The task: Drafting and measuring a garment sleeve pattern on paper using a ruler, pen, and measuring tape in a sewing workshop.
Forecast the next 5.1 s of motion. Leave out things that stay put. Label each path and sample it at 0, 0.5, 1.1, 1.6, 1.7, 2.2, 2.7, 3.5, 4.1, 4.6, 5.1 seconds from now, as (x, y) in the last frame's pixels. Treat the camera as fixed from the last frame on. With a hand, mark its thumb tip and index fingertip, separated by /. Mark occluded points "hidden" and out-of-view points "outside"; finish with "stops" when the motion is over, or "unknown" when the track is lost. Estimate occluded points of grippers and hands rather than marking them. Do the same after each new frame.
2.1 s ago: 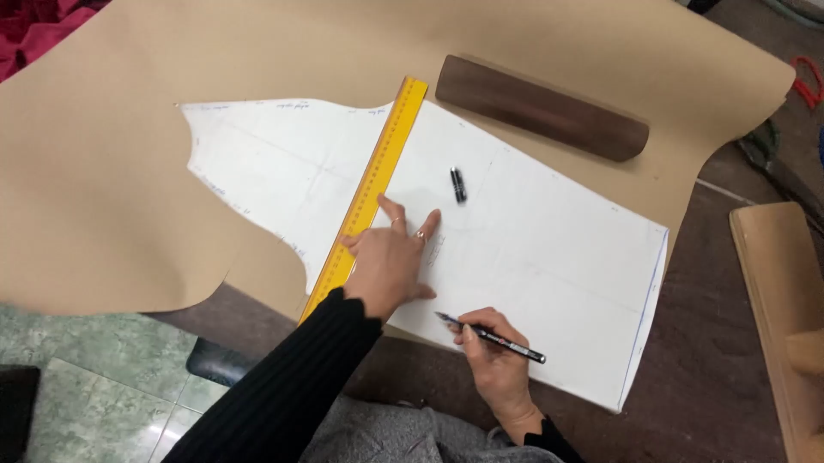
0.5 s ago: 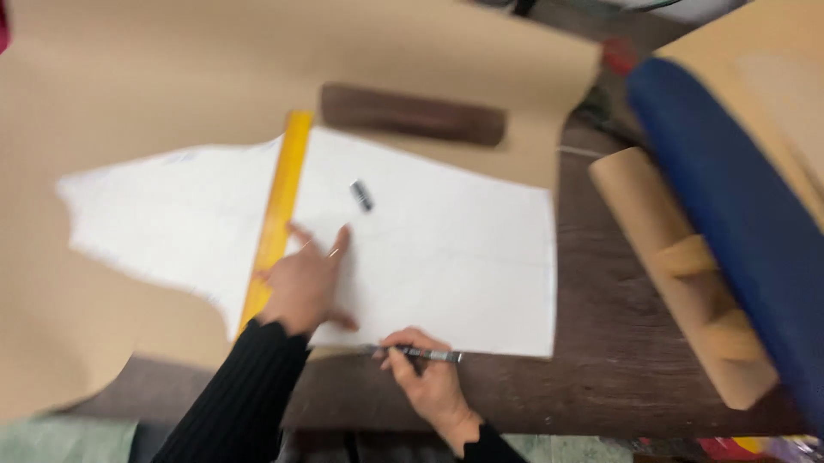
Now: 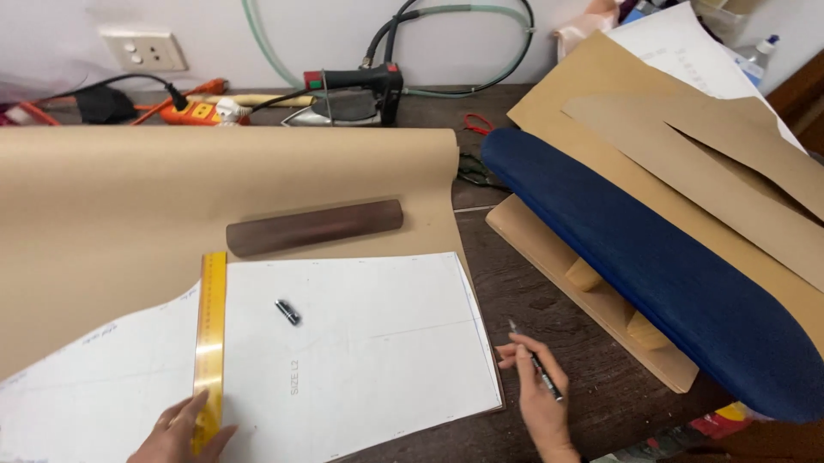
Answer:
yellow ruler: (210, 354) (209, 361) (208, 391) stops
black pen: (537, 363) (541, 350) (536, 329) (532, 330) (532, 330) (502, 335) (501, 331) (503, 330) (509, 330) (505, 312) (341, 291)
left hand: (234, 431)/(205, 391) (215, 447)/(192, 415) (433, 364)/(452, 334) (451, 353)/(464, 332) (450, 356)/(465, 332) (456, 356)/(461, 331) (305, 390)/(299, 354) (306, 396)/(305, 362) stops
right hand: (520, 351)/(509, 340) (525, 332)/(515, 322) (526, 320)/(511, 312) (521, 321)/(511, 316) (520, 320)/(510, 317) (486, 326)/(476, 315) (485, 321)/(477, 318) (497, 331)/(487, 327) (502, 330)/(493, 326) (501, 317)/(494, 309) (330, 304)/(315, 286)

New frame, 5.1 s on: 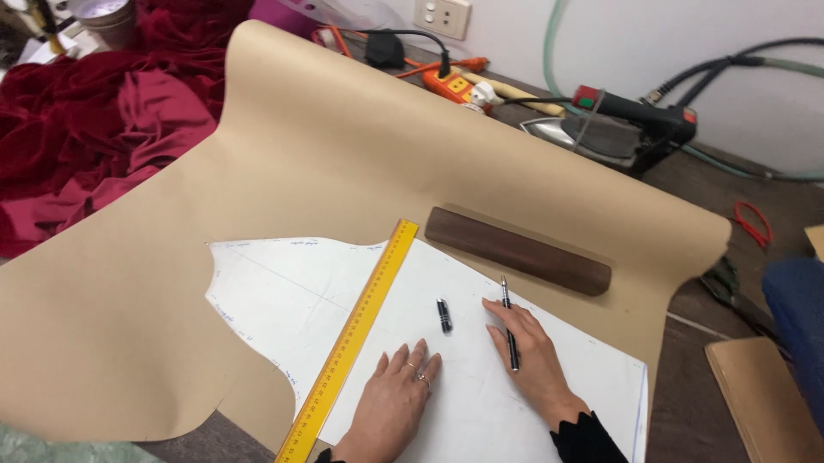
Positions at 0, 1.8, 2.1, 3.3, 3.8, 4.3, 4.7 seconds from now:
yellow ruler: (350, 341) (12, 242) outside (320, 332) (322, 331) (330, 329) (333, 325)
left hand: (419, 394)/(436, 356) outside outside (308, 348)/(312, 317) (312, 343)/(316, 315) (318, 340)/(323, 309) (322, 341)/(323, 309)

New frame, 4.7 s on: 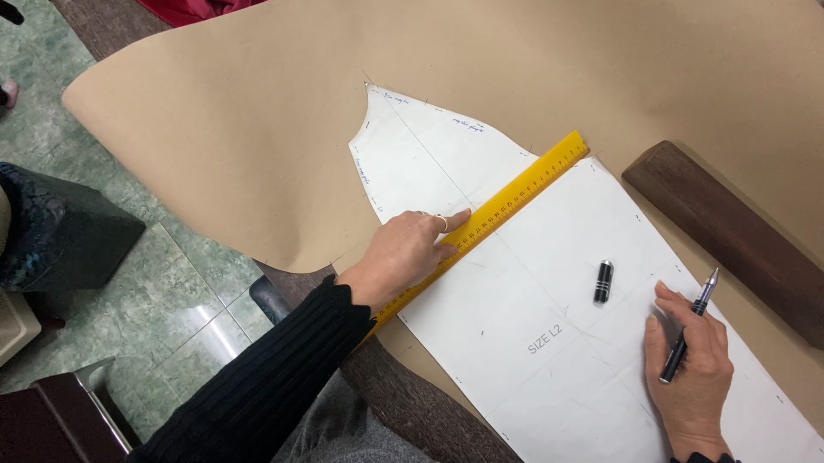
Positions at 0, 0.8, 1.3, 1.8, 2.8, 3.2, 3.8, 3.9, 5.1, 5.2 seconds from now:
yellow ruler: (470, 235) (454, 246) (454, 248) (462, 240) (454, 240) (463, 230) (458, 214) (455, 212) (443, 225) (441, 225)
black pen: (689, 327) (689, 327) (690, 332) (720, 335) (777, 340) (631, 281) outside outside (755, 316) (752, 323)
white paper sleeve pattern: (554, 309) (554, 309) (554, 309) (554, 309) (554, 309) (554, 309) (554, 309) (554, 309) (541, 297) (543, 298)
left hand: (452, 247)/(463, 213) (451, 247)/(462, 211) (449, 248)/(464, 213) (450, 246)/(464, 212) (447, 241)/(453, 208) (444, 241)/(452, 211) (435, 238)/(441, 204) (428, 235)/(435, 201) (432, 227)/(435, 209) (429, 225)/(433, 207)

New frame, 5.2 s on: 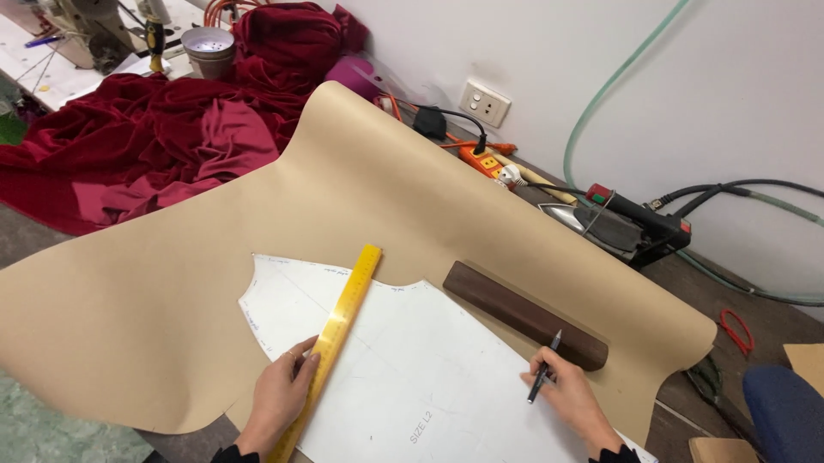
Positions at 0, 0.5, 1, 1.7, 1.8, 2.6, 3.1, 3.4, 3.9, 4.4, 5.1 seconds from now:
yellow ruler: (324, 352) (228, 373) outside (327, 434) (325, 434) (321, 427) (319, 424) (319, 423) (321, 423) (326, 415) (329, 413)
black pen: (545, 367) (784, 335) (691, 290) (435, 314) (434, 316) (440, 309) stops
white paper sleeve pattern: (422, 396) (619, 264) (623, 256) stops
left hand: (314, 354)/(316, 340) (192, 350)/(199, 357) outside outside outside outside outside/(282, 459) outside/(282, 461) outside/(287, 461) outside outside
right hand: (523, 377)/(536, 377) (743, 316)/(763, 318) (682, 278)/(684, 270) (416, 324)/(416, 314) (416, 324)/(417, 314) (417, 320)/(424, 302) stops

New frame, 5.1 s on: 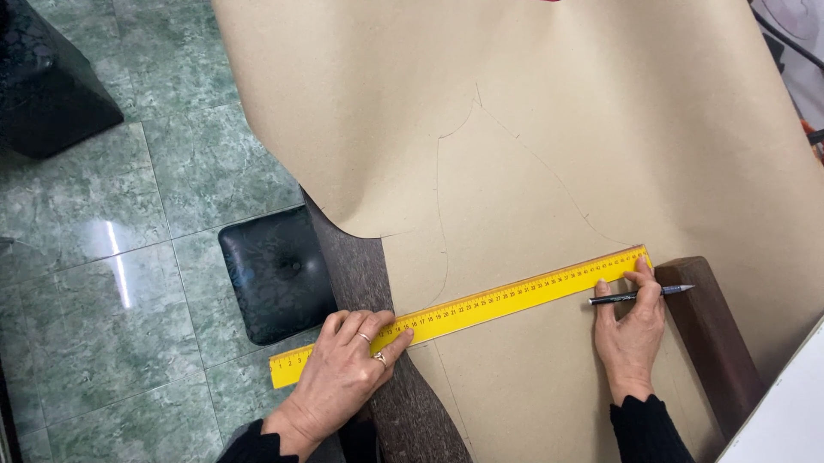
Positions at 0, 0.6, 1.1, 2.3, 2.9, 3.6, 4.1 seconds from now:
left hand: (395, 352)/(410, 331) (396, 355)/(411, 333) (383, 362)/(407, 335) (385, 359)/(408, 334) (389, 350)/(410, 329) (428, 374)/(427, 351) (496, 360)/(503, 318)

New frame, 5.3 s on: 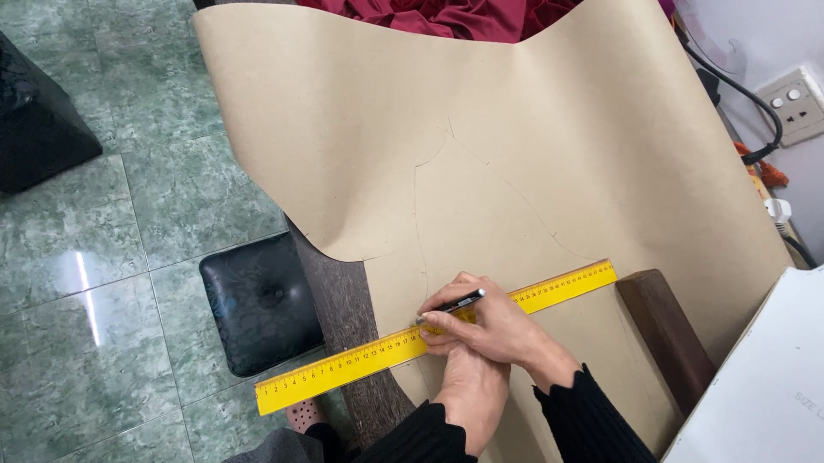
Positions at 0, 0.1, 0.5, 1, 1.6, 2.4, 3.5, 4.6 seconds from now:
yellow ruler: (440, 331) (441, 330) (439, 330) (437, 333) (439, 334) (452, 338) (453, 251) (454, 338)
black pen: (451, 306) (446, 307) (453, 303) (566, 268) (628, 248) (584, 311) (653, 313) (606, 284)
left hand: (477, 362)/(471, 334) (477, 363)/(471, 337) (475, 363)/(466, 343) (476, 359)/(496, 320) (469, 359)/(491, 324) (446, 346)/(438, 335) (400, 302)/(397, 282) (427, 373)/(427, 324)
right hand: (427, 314)/(421, 314) (424, 318)/(417, 317) (431, 320)/(423, 314) (537, 277)/(531, 284) (605, 245)/(606, 267) (549, 325)/(553, 295) (643, 298)/(630, 285) (574, 284)/(598, 257)

